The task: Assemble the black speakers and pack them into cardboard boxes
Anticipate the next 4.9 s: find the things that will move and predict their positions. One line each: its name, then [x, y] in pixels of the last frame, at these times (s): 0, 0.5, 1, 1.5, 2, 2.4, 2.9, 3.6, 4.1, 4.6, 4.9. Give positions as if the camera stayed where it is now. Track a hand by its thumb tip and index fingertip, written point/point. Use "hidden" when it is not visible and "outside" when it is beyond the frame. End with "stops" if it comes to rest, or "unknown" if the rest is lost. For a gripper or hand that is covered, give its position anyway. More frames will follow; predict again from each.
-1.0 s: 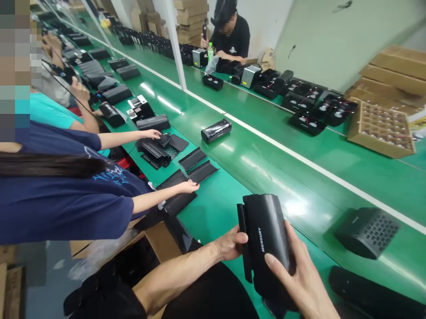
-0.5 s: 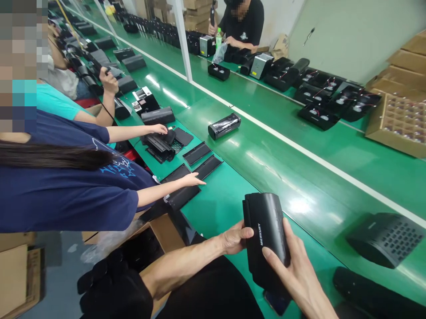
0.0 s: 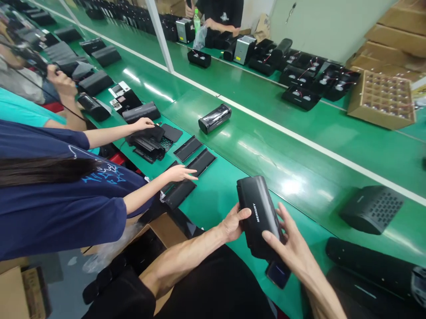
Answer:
black speaker with perforated grille: [260, 215] [275, 239] [280, 244] [283, 242] [299, 250] [290, 248] [266, 244] [272, 239] [276, 223] [276, 208] [270, 199]
left hand: [251, 211]/[254, 204] [235, 212]/[233, 197] [238, 220]/[234, 213] [242, 208]/[239, 208] [230, 258]/[246, 225] [229, 247]/[228, 221] unknown

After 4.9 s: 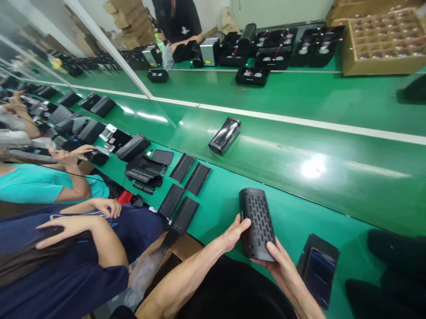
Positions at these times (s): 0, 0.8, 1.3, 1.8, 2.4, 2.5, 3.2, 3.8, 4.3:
black speaker with perforated grille: [257, 224] [321, 195] [366, 175] stops
curved black grille panel: [198, 178] [203, 181] [246, 210] [265, 257] [272, 271] [274, 273] [274, 269] [271, 264] [273, 263]
left hand: [250, 220]/[254, 217] [199, 176]/[198, 179] [235, 205]/[231, 212] [239, 236]/[233, 242] [242, 250]/[231, 252] [243, 255]/[232, 255] [246, 264]/[233, 253] [242, 251]/[236, 249] [242, 251]/[239, 250]

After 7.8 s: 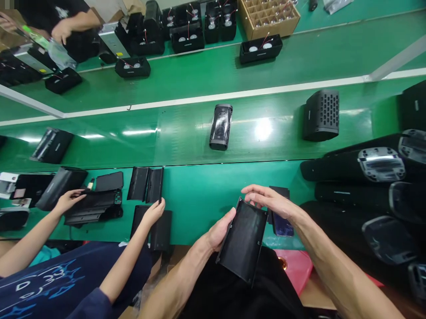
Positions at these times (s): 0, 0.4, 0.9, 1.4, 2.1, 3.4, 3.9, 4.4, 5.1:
black speaker body: [221, 127] [221, 127] [221, 127] [223, 122] [271, 249] [204, 276] [212, 270] [196, 273] [207, 276]
curved black grille panel: [243, 240] [241, 229] [237, 223] [202, 212] [208, 218] [230, 226] [234, 221] [232, 230] [240, 229]
left hand: [224, 207]/[233, 214] [232, 205]/[250, 215] [227, 201]/[246, 211] [185, 196]/[208, 197] [179, 208]/[213, 198] [217, 215]/[235, 193] [227, 204]/[236, 193] [224, 206]/[231, 196] [197, 216]/[200, 192]
right hand: [248, 196]/[242, 195] [256, 201]/[252, 198] [250, 195]/[247, 192] [220, 133]/[230, 129] [306, 203]/[263, 187] [240, 216]/[248, 179] [245, 214]/[250, 183] [238, 216]/[248, 184] [255, 233]/[267, 199]

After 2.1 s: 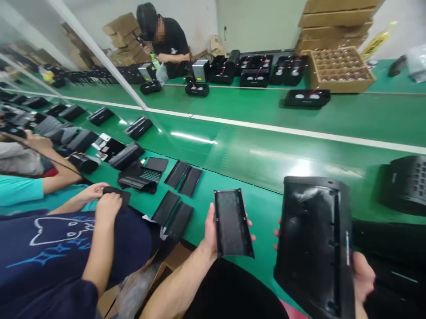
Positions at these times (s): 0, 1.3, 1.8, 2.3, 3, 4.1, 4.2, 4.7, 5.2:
black speaker body: [315, 244] [243, 249] [248, 250] [236, 246] [249, 248] [275, 255] [275, 282] [268, 291] [283, 280]
curved black grille panel: [233, 222] [250, 240] [254, 238] [250, 245] [259, 249] [289, 247] [297, 264] outside [260, 313]
left hand: [210, 202]/[243, 207] [245, 222]/[263, 212] [253, 218]/[264, 213] [251, 218]/[259, 213] [227, 214]/[230, 198] [235, 242]/[242, 232] [240, 253]/[239, 225] [229, 304]/[224, 237] [232, 286]/[229, 240]
right hand: [346, 248]/[294, 218] [264, 234]/[280, 206] [272, 233]/[281, 209] [263, 233]/[279, 210] [276, 257]/[297, 231] unknown

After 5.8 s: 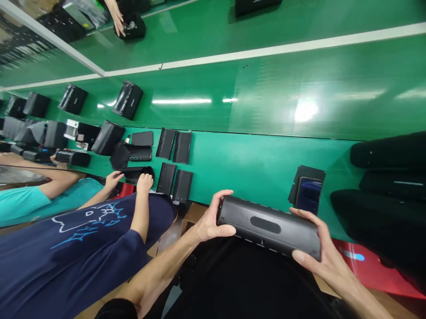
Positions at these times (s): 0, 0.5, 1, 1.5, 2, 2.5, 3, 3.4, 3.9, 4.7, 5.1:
black speaker body: [268, 228] [260, 209] [256, 211] [256, 208] [250, 208] [251, 208] [255, 210] [258, 200] [298, 86] [317, 84] [317, 84]
curved black grille panel: [265, 245] [258, 220] [255, 217] [254, 219] [250, 215] [251, 208] [255, 210] [258, 198] [305, 80] [325, 79] [325, 79]
curved black grille panel: hidden hidden hidden hidden hidden hidden [196, 150] [196, 150] [196, 150] [203, 161] [240, 200]
right hand: [292, 246]/[297, 212] [286, 213]/[282, 199] [275, 202]/[276, 201] [279, 211]/[278, 195] [270, 206]/[268, 196] [271, 196]/[269, 197] [274, 203]/[272, 199] [278, 197]/[275, 191] [294, 93]/[303, 101] [219, 167]/[222, 167] [267, 193]/[266, 187]

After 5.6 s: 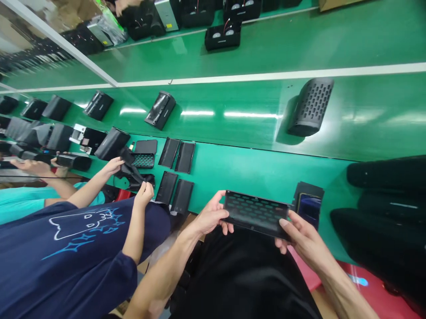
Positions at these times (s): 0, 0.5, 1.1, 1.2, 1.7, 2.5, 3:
curved black grille panel: [257, 214] [255, 209] [259, 207] [259, 208] [259, 209] [256, 206] [252, 204]
left hand: [232, 215]/[231, 196] [232, 209]/[232, 198] [235, 208]/[234, 199] [236, 208]/[234, 198] [237, 213]/[231, 196] [234, 210]/[232, 194] [230, 203]/[231, 194]
right hand: [277, 218]/[277, 221] [275, 213]/[276, 216] [279, 209]/[277, 216] [281, 209]/[278, 216] [281, 211]/[279, 218] [279, 212]/[272, 206] [276, 206]/[274, 211]

